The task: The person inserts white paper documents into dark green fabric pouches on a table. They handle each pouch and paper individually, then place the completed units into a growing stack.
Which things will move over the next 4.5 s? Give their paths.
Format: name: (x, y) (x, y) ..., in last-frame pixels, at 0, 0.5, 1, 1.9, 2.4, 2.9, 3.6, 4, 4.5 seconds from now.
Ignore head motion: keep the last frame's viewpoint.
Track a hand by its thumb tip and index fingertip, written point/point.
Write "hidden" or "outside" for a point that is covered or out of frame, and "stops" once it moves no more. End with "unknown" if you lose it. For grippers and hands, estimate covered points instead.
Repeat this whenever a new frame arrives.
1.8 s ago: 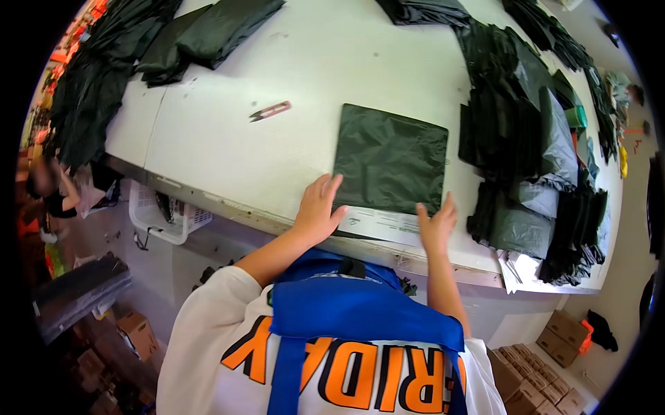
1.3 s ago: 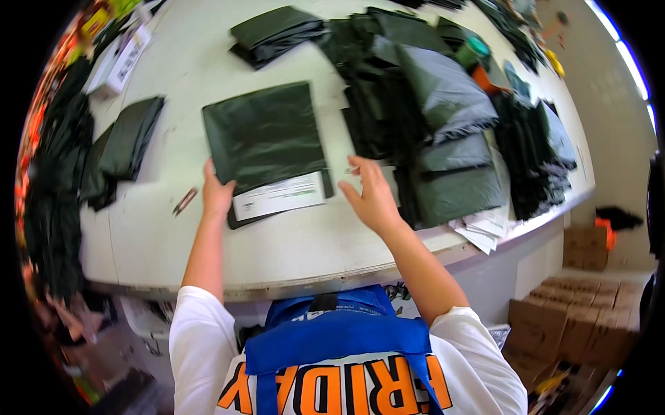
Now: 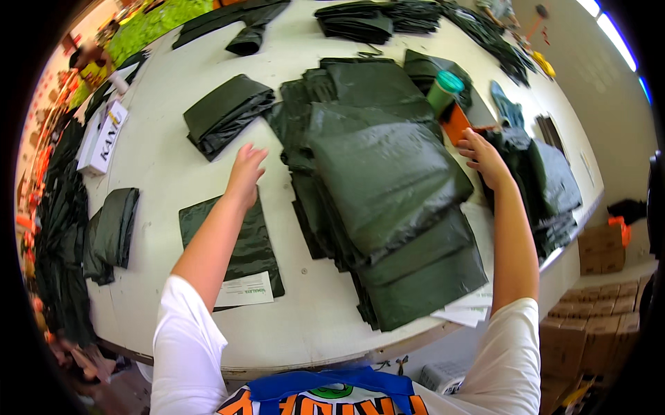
stack of dark green pouches: (364, 83) (365, 87) (366, 88) (312, 54) (215, 284) (236, 296) (229, 306) (231, 301) (231, 301)
white printed sheet: hidden hidden hidden hidden hidden hidden (475, 248) (493, 265) (546, 302)
left hand: (263, 149)/(253, 143) (334, 95)/(321, 102) (333, 96)/(326, 100) (257, 2)/outside (182, 322)/(184, 316) (208, 331)/(189, 320) (259, 348)/(248, 333) (262, 343)/(252, 330) (256, 336)/(250, 325)
right hand: (469, 129)/(462, 134) (499, 187)/(487, 180) (420, 152)/(420, 119) (398, 183)/(395, 155) (413, 148)/(423, 129) (511, 261)/(522, 257) (498, 278)/(502, 281) (531, 286)/(531, 286) (582, 354)/(577, 350)

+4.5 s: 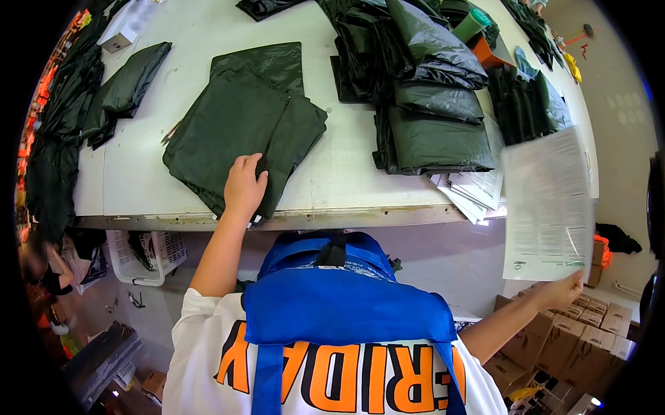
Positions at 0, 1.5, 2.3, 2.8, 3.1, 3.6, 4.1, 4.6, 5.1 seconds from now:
dark green fabric pouch: (234, 130) (225, 134) (165, 151) (157, 163) (148, 172) (125, 166) (125, 166) (125, 166) hidden
dark green fabric pouch: hidden hidden hidden hidden hidden (223, 141) (225, 125) (220, 128) (136, 142)
white printed sheet: (547, 205) (291, 168) (210, 156) (196, 151) (189, 167) (151, 158) (151, 158) (151, 158) hidden
white printed sheet: hidden hidden hidden (234, 130) (261, 125) (358, 142) (346, 161) (314, 159) (146, 139)
left hand: (261, 171)/(259, 157) (254, 165)/(254, 157) (160, 184)/(159, 172) (172, 186)/(173, 173) (160, 185)/(160, 174) (222, 164)/(216, 146) (249, 151)/(246, 151) (260, 158)/(254, 158) (119, 159)/(117, 157)
right hand: (581, 271)/(574, 270) (323, 148)/(317, 149) (251, 127)/(261, 141) (219, 106)/(236, 110) (283, 90)/(294, 99) (422, 137)/(414, 137) (400, 150)/(394, 151) (330, 152)/(326, 153) (291, 174)/(291, 165)

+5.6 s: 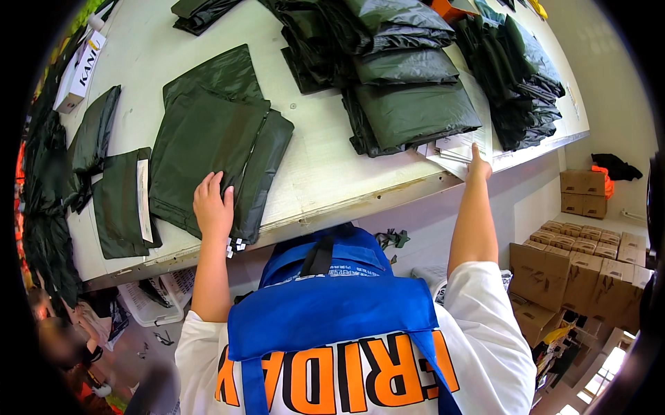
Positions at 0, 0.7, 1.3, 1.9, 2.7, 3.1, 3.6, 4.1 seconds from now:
dark green fabric pouch: (206, 156) (201, 155) (191, 160) (190, 159) (193, 165) (191, 163) (179, 177) (122, 192)
white printed sheet: (468, 130) (524, 154) (331, 187) (304, 150) (274, 167) (267, 181) (265, 183) (131, 195)
white printed sheet: hidden hidden hidden hidden hidden (322, 142) (336, 150) (345, 140)
left hand: (230, 189)/(219, 173) (222, 189)/(228, 174) (215, 185)/(216, 163) (227, 181)/(228, 177) (250, 190)/(269, 165) (247, 194)/(268, 172) (248, 197)/(263, 179) (98, 230)/(97, 211)
right hand: (474, 150)/(476, 161) (565, 196)/(557, 194) (384, 137)/(394, 152) (344, 121)/(337, 123) (285, 146)/(288, 147) (329, 116)/(335, 115) (352, 109)/(345, 108) (415, 113)/(403, 110)

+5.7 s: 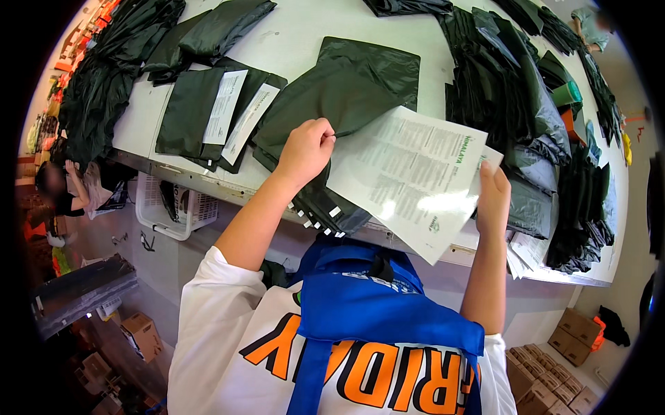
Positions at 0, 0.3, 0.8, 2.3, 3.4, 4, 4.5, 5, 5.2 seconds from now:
dark green fabric pouch: (327, 102) (330, 104) (239, 83) (209, 108) hidden hidden hidden hidden hidden
dark green fabric pouch: hidden hidden hidden (342, 127) (230, 97) (198, 105) stops
dark green fabric pouch: hidden hidden hidden hidden (342, 140) (342, 140) (342, 140) (336, 137) (336, 124)
white printed sheet: (410, 182) (399, 169) (273, 118) (279, 80) stops
white printed sheet: (492, 159) (444, 197) (338, 136) (424, 197) (259, 114) (207, 135) stops
white printed sheet: hidden hidden hidden hidden hidden (536, 233) (534, 255) (581, 269) (482, 232)
left hand: (334, 141)/(330, 139) (341, 134)/(336, 132) (203, 95)/(199, 95) (371, 171)/(367, 170) (287, 112)/(287, 93) (326, 158)/(329, 131) (363, 180)/(362, 152) (356, 177)/(368, 165) (351, 174)/(360, 159)
right hand: (484, 163)/(472, 163) (465, 155)/(457, 153) (372, 89)/(370, 101) (470, 192)/(463, 187) (398, 199)/(399, 188) (523, 252)/(520, 266) (532, 274)/(527, 278) (570, 331)/(572, 323) (528, 271)/(524, 266)

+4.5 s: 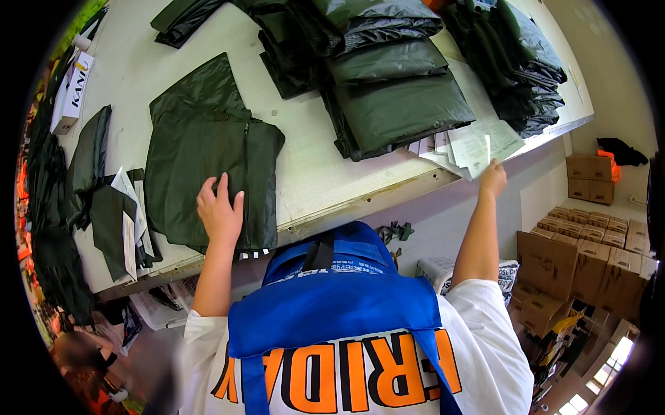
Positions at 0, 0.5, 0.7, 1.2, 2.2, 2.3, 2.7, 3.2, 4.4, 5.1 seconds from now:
dark green fabric pouch: (203, 174) (200, 177) (194, 168) (194, 170) (118, 209) stops
dark green fabric pouch: hidden hidden hidden hidden hidden (204, 174) (204, 174) (204, 174) (204, 174) (187, 167)
white printed sheet: (484, 140) (537, 136) (367, 173) (313, 186) (139, 184) (136, 196) stops
white printed sheet: hidden hidden hidden hidden hidden hidden (477, 129) (506, 152) hidden (316, 186)
white printed sheet: hidden hidden hidden hidden hidden hidden hidden hidden (217, 60) (206, 69)
left hand: (243, 196)/(224, 174) (233, 199)/(234, 183) (226, 200)/(221, 185) (221, 194)/(216, 194) (159, 208)/(143, 193) (217, 206)/(196, 184) (241, 200)/(220, 177) (233, 198)/(234, 174) (252, 202)/(238, 184) (225, 195)/(219, 187)
right hand: (496, 159)/(494, 166) (570, 213)/(568, 200) (458, 179)/(451, 175) (399, 159)/(392, 161) (284, 200)/(278, 196) (376, 173)/(372, 172) (473, 162)/(472, 171) (521, 193)/(517, 189) outside (395, 177)/(388, 180)

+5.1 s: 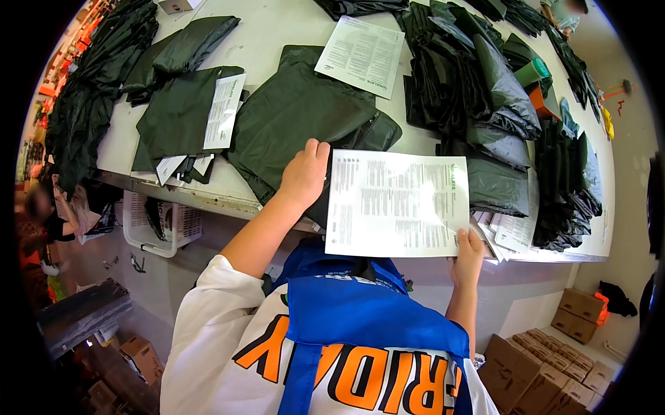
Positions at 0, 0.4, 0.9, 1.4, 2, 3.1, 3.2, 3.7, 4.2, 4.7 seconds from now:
dark green fabric pouch: (296, 119) (303, 125) (162, 89) (178, 120) stops
dark green fabric pouch: hidden hidden (311, 150) (307, 147) (302, 134) (269, 150) (288, 163) (267, 175) (277, 178) (298, 165)
white printed sheet: (397, 203) (380, 175) (214, 101) (221, 112) stops
white printed sheet: (361, 56) (361, 56) (361, 56) (365, 44) (384, 193) (344, 173) (341, 175) (332, 176) (343, 172) (374, 184)
left hand: (322, 165)/(322, 155) (337, 172)/(338, 168) (171, 119)/(169, 114) (339, 197)/(337, 170) (321, 166)/(317, 159) (295, 170)/(292, 163) (256, 142)/(249, 133) (252, 144)/(260, 147) (263, 166)/(273, 144) (262, 158)/(266, 137)
right hand: (463, 227)/(455, 227) (401, 207)/(394, 204) (315, 117)/(312, 108) (362, 79)/(363, 73) (446, 213)/(444, 211) (370, 179)/(368, 177) (367, 180)/(365, 180) (340, 179)/(337, 177) (347, 179)/(349, 169) (390, 190)/(394, 183)

